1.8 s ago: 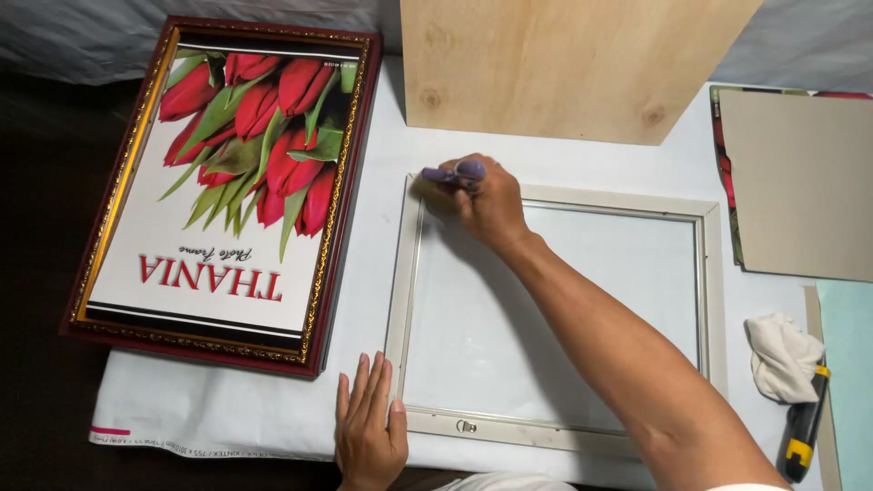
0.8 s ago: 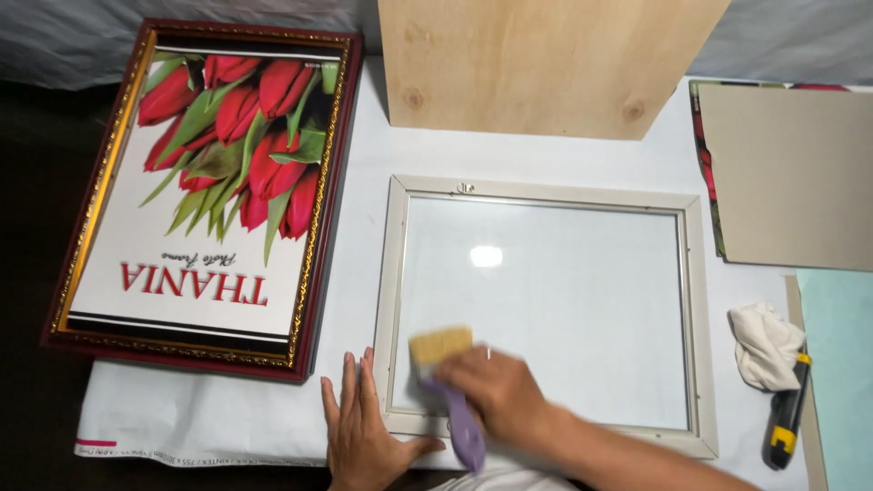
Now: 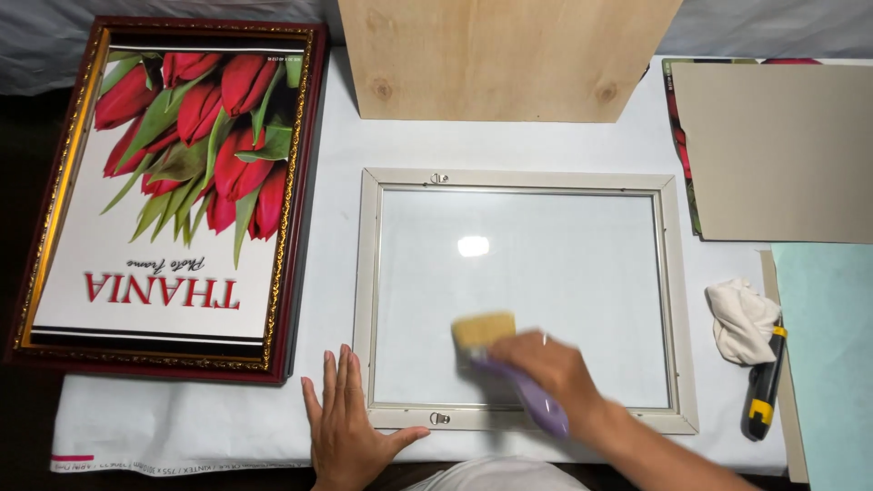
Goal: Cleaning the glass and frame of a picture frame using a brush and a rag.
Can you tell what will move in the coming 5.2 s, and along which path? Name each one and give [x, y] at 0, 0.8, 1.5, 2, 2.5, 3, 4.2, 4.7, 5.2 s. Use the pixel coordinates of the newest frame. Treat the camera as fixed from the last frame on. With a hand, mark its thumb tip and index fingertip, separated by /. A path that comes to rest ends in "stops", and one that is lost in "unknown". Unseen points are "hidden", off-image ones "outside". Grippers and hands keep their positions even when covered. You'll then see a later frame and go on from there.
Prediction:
purple-handled paintbrush: [506, 366] [564, 400] [602, 293] [633, 212] [680, 425] [716, 157] [540, 388] [713, 367] [560, 327]
left hand: [431, 433]/[350, 355] [430, 435]/[354, 357] [430, 433]/[352, 355] [430, 436]/[354, 356] [434, 435]/[357, 355] [431, 435]/[358, 356] [414, 433]/[361, 352] stops
right hand: [501, 369]/[488, 355] [565, 401]/[543, 394] [601, 295]/[584, 288] [617, 224]/[621, 215] [664, 437]/[657, 415] [688, 165]/[696, 157] [527, 393]/[520, 374] [680, 361]/[684, 335] [546, 332]/[537, 309]

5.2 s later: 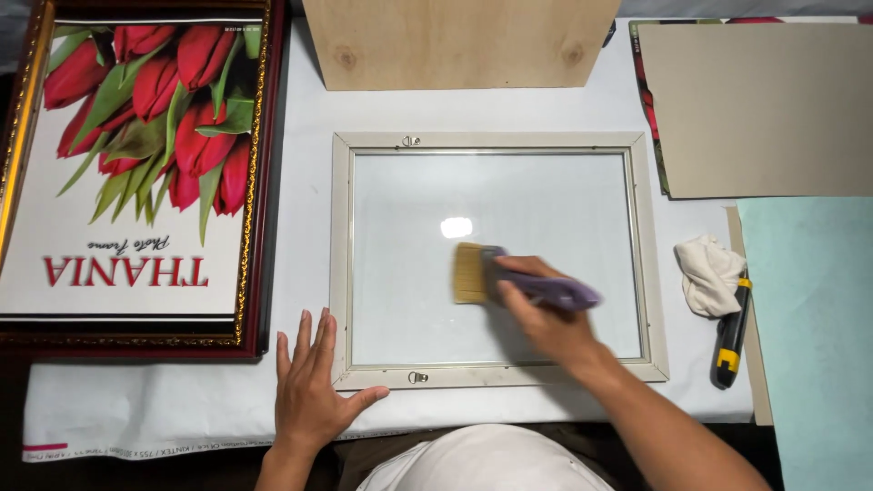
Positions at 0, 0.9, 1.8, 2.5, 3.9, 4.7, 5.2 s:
purple-handled paintbrush: [517, 280] [492, 247] [492, 219] [366, 179] [741, 257] [378, 148] [374, 358]
left hand: [389, 393]/[330, 318] [386, 396]/[326, 321] [338, 224]/[334, 194] [333, 225]/[331, 194] [344, 223]/[333, 192] [328, 224]/[306, 181] [335, 220]/[304, 179]
right hand: [504, 285]/[496, 264] [482, 254]/[474, 233] [478, 222]/[472, 203] [348, 186]/[348, 159] [708, 250]/[716, 238] [360, 147]/[367, 128] [359, 363]/[359, 358]

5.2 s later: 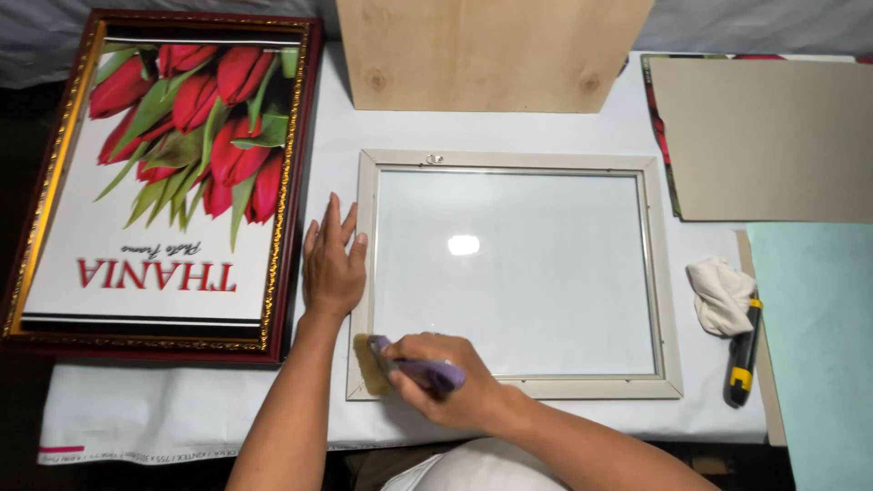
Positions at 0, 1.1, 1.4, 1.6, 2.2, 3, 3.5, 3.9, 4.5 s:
purple-handled paintbrush: [405, 368] [664, 228] [532, 198] [373, 191] [743, 131] [708, 257] [640, 343] [591, 153] [574, 393]
right hand: [392, 373]/[391, 368] [649, 229]/[648, 215] [535, 210]/[533, 195] [360, 201]/[361, 188] [725, 118]/[739, 127] [679, 238]/[684, 239] [614, 334]/[621, 344] [567, 152]/[581, 157] [547, 383]/[560, 404]

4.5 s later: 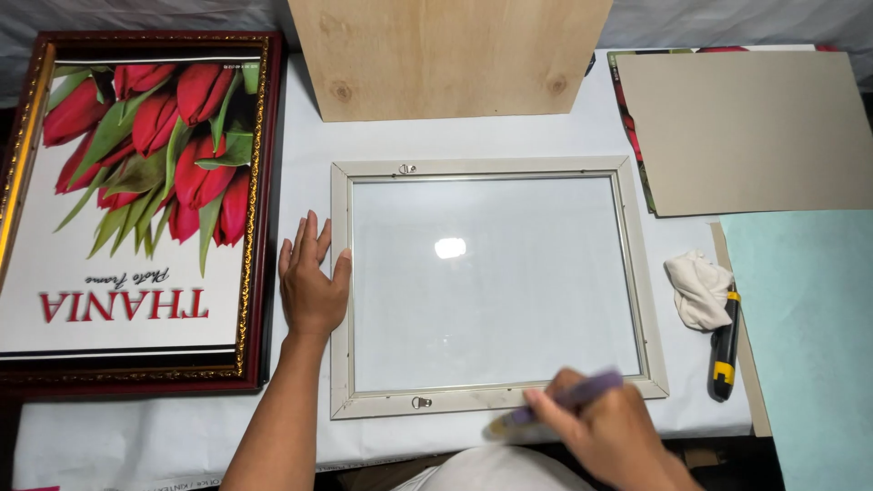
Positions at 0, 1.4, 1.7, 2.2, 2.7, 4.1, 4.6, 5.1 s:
purple-handled paintbrush: [557, 405] [416, 413] [395, 207] [649, 165] [603, 208] [635, 264] [461, 338] [755, 254]
left hand: [347, 253]/[310, 212] [348, 254]/[316, 216] [357, 258]/[331, 223] stops
right hand: [529, 396]/[543, 417] [392, 425]/[383, 419] [386, 213]/[380, 188] [645, 179]/[645, 159] [601, 207]/[591, 190] [624, 268]/[615, 250] [459, 346]/[449, 323] [743, 242]/[735, 249]

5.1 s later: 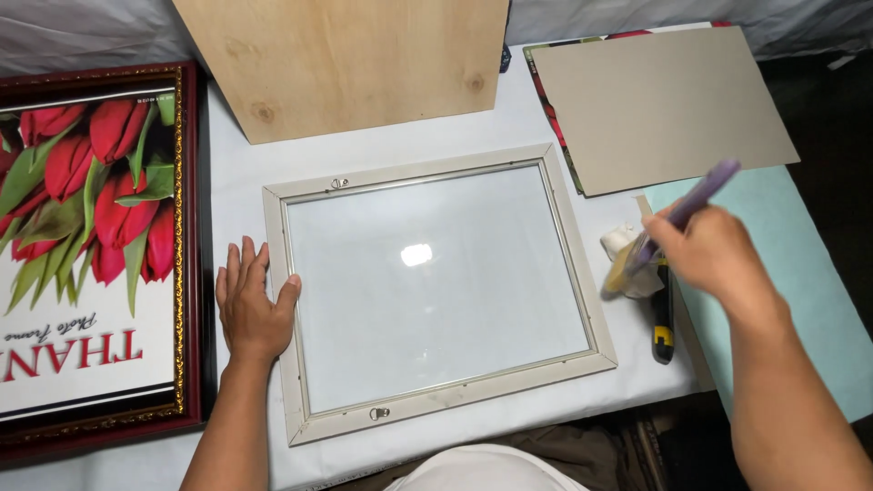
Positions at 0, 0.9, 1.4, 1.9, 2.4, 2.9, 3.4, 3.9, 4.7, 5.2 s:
purple-handled paintbrush: [667, 230] [599, 188] stops
white rag: [632, 262] [630, 273] [513, 196] [469, 191] [363, 207] [287, 227] [468, 200] [508, 198] [296, 260] [499, 244]
left hand: [293, 279]/[265, 247] [295, 274]/[266, 242] [293, 277]/[263, 247] [276, 273]/[264, 247] [273, 274]/[264, 249] [278, 275]/[258, 243] [278, 275]/[258, 242] [270, 272]/[257, 241] [265, 275]/[254, 244] [264, 276]/[252, 244]
right hand: [653, 221]/[651, 228] [638, 285]/[642, 277] [525, 207]/[530, 178] [475, 204]/[491, 185] [370, 224]/[386, 198] [291, 247]/[304, 214] [468, 213]/[481, 188] [512, 212]/[525, 193] [312, 277]/[314, 239] [505, 260]/[519, 228]

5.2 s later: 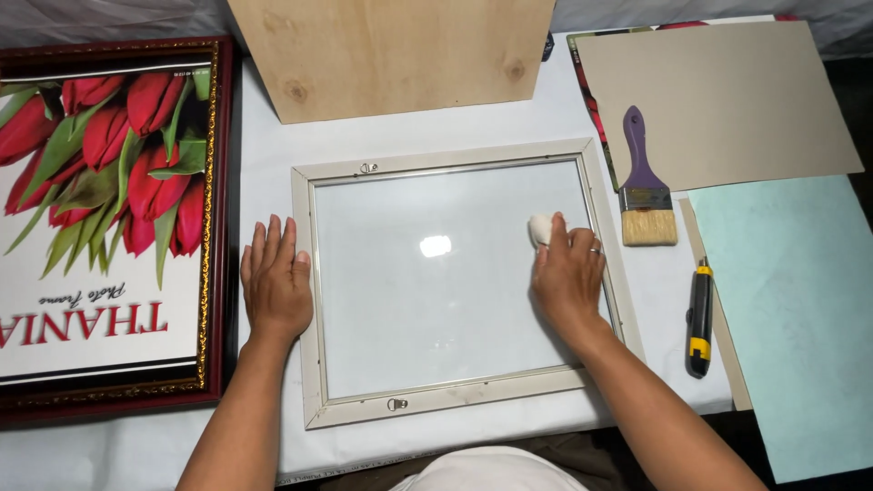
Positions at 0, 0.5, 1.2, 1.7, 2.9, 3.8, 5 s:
white rag: [543, 232] [522, 236] [332, 287] [538, 270] [398, 324] [533, 178] [475, 220]
right hand: [544, 249]/[560, 218] [515, 258]/[537, 223] [338, 311]/[343, 268] [536, 294]/[552, 255] [416, 361]/[411, 300] [559, 188]/[533, 169] [490, 238]/[479, 220]

